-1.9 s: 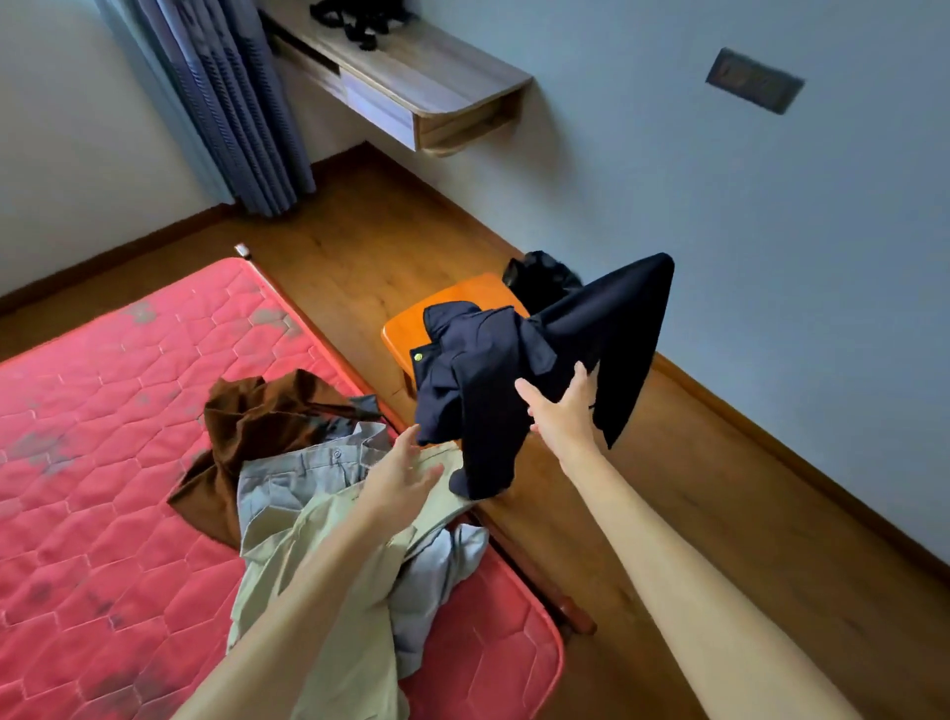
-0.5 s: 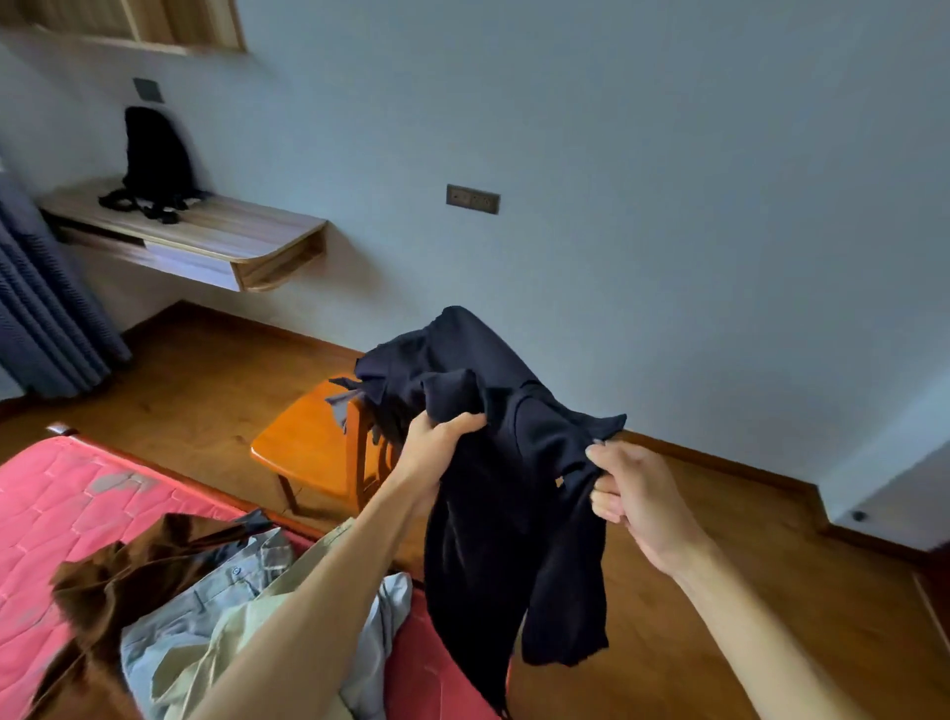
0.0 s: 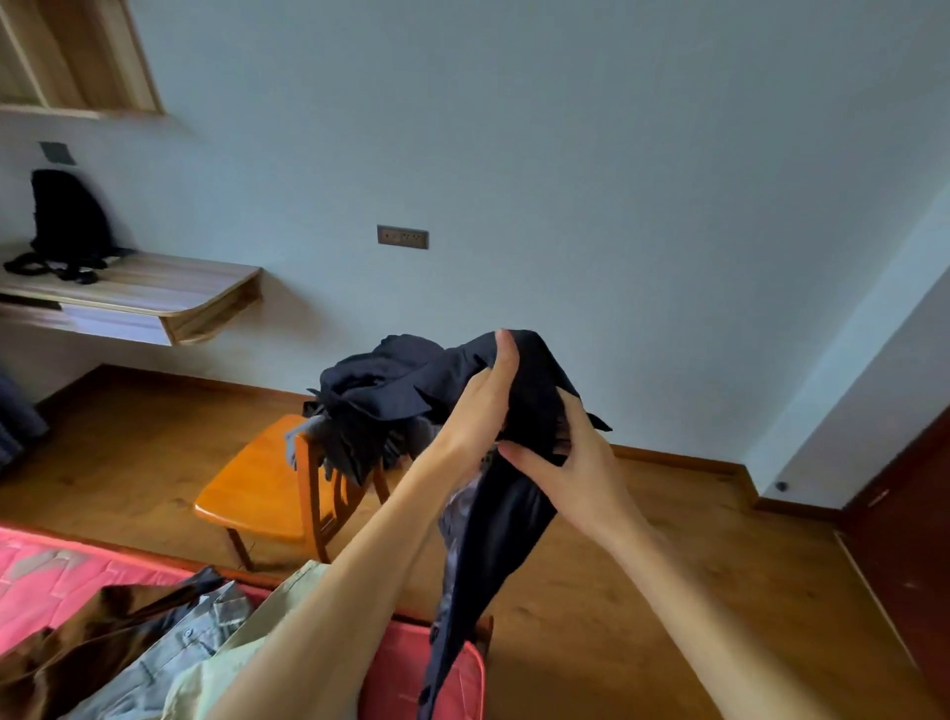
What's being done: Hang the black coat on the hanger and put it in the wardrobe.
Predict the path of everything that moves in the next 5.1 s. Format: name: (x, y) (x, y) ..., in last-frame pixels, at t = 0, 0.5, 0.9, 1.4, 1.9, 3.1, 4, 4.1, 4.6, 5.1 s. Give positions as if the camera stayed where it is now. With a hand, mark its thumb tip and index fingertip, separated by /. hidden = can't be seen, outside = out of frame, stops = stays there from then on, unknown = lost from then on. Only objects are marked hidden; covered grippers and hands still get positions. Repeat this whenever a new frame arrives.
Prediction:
black coat: (490, 460) (578, 448) (735, 437) (779, 518) (926, 596) outside hidden hidden hidden hidden
left hand: (518, 334)/(555, 385) (486, 459)/(471, 393) (540, 406)/(536, 355) (745, 304)/(730, 329) outside outside unknown
right hand: (504, 440)/(530, 384) (689, 358)/(684, 334) outside outside outside outside unknown

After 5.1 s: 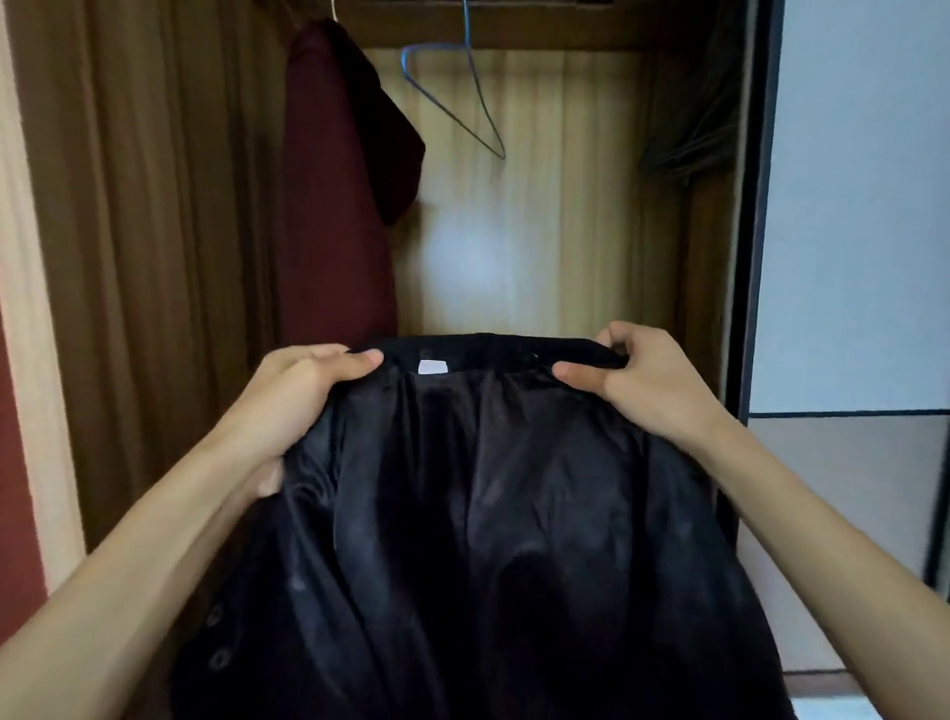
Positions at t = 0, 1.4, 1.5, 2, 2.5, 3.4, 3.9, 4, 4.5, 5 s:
black coat: (482, 534) (381, 358) (381, 361) (377, 385) (358, 613) outside outside outside hidden outside
blue wire hanger: (463, 74) (436, 21) (430, 27) (489, 250) (685, 412) hidden hidden hidden hidden hidden
left hand: (387, 360)/(393, 375) (405, 304)/(392, 332) (402, 301)/(396, 330) (407, 323)/(398, 351) (419, 431)/(416, 450) outside/(433, 699) outside outside outside unknown
right hand: (553, 369)/(589, 372) outside/(419, 46) (458, 24)/(421, 65) (467, 211)/(494, 220) (673, 252)/(660, 334) outside outside outside unknown

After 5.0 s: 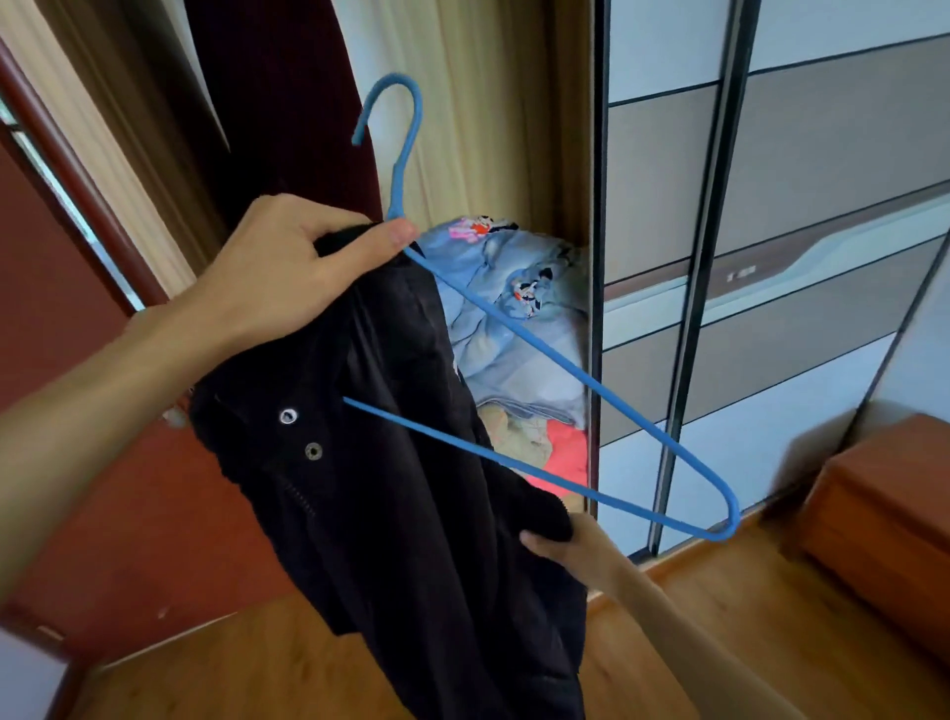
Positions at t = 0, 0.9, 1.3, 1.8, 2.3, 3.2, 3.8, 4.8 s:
black coat: (408, 475) (566, 410) (658, 385) (616, 273) (502, 47) outside outside outside
blue wire hanger: (460, 334) (557, 191) (649, 160) (610, 85) outside outside outside outside
left hand: (411, 221)/(401, 264) (542, 162)/(543, 159) (631, 115)/(628, 94) (629, 55)/(628, 37) outside outside outside outside
right hand: (518, 542)/(531, 543) (560, 361)/(560, 290) (808, 257)/(804, 279) (652, 126)/(658, 188) outside outside outside outside

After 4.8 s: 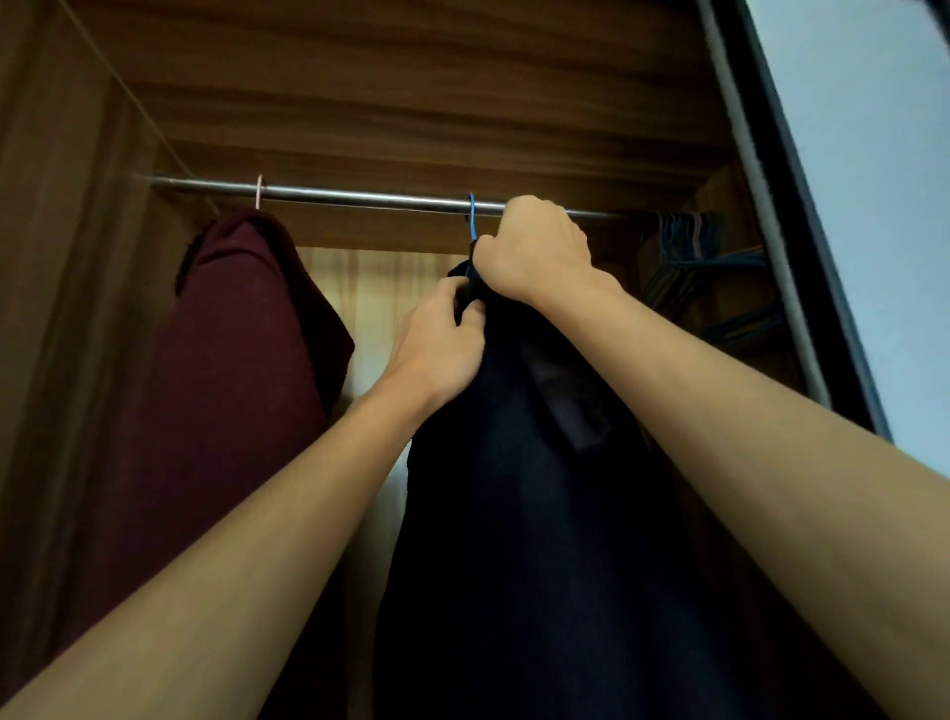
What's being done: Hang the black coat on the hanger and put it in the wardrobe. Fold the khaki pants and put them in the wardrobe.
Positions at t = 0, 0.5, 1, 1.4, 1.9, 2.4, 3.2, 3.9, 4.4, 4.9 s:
black coat: (527, 512) outside outside outside hidden hidden hidden hidden hidden hidden
left hand: (475, 291)/(481, 277) (490, 449)/(479, 396) outside unknown
right hand: (485, 237)/(494, 246) (549, 357)/(560, 326) unknown

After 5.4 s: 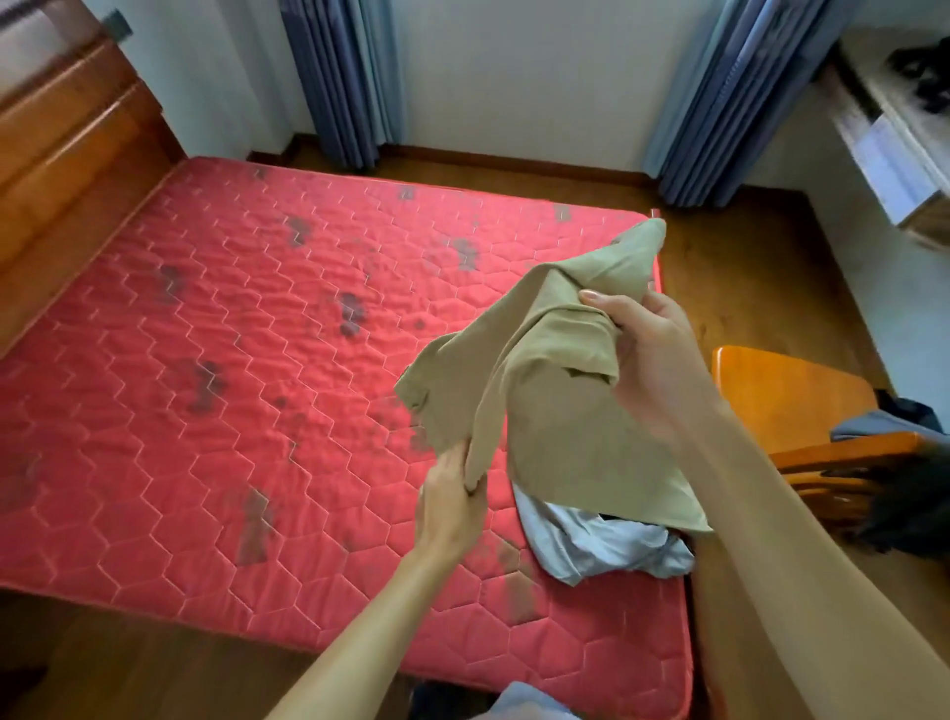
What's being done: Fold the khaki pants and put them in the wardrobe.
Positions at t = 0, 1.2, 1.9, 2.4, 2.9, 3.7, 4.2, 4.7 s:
khaki pants: (549, 386) (457, 402) (500, 355) (466, 390) (479, 347) (433, 236) (478, 205) (513, 238)
left hand: (483, 469)/(482, 461) (302, 370)/(294, 299) (370, 318)/(334, 340) (351, 266)/(277, 284) (312, 211)/(312, 207) unknown
right hand: (580, 299)/(582, 304) (403, 312)/(398, 309) (602, 219)/(614, 202) (474, 315)/(485, 301) (462, 198)/(481, 244) unknown

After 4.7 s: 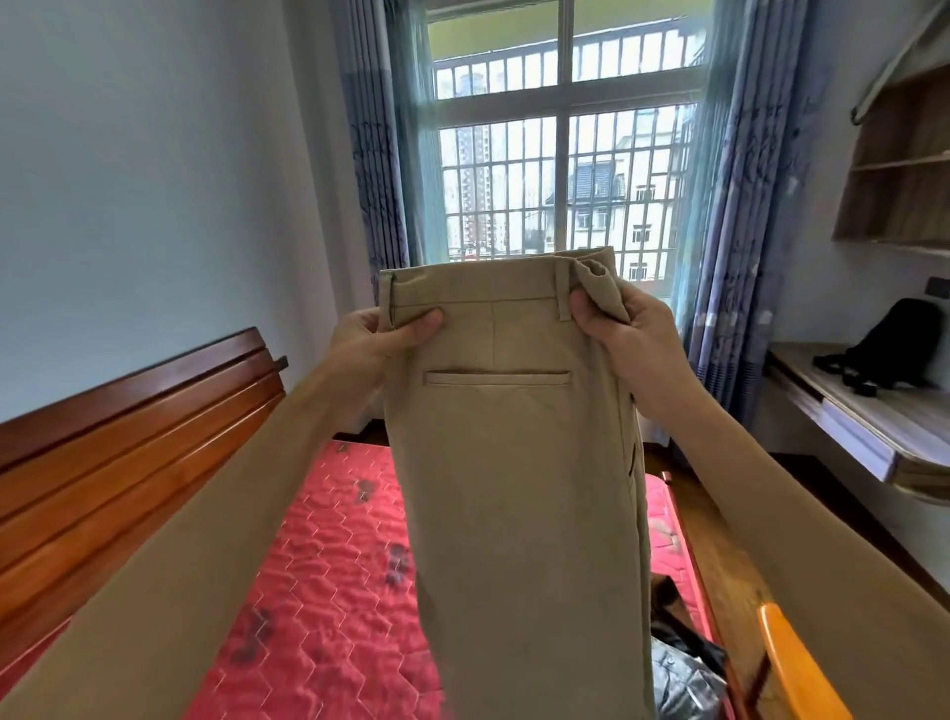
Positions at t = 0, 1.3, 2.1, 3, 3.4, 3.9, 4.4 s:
khaki pants: (520, 482) (383, 385) (379, 536) outside (398, 700) outside outside
left hand: (434, 320)/(433, 310) (346, 264)/(338, 259) (350, 541)/(333, 533) outside (374, 675)/(368, 658) outside outside
right hand: (569, 295)/(566, 286) (421, 268)/(420, 268) (439, 505)/(436, 502) outside (435, 661)/(433, 652) outside outside

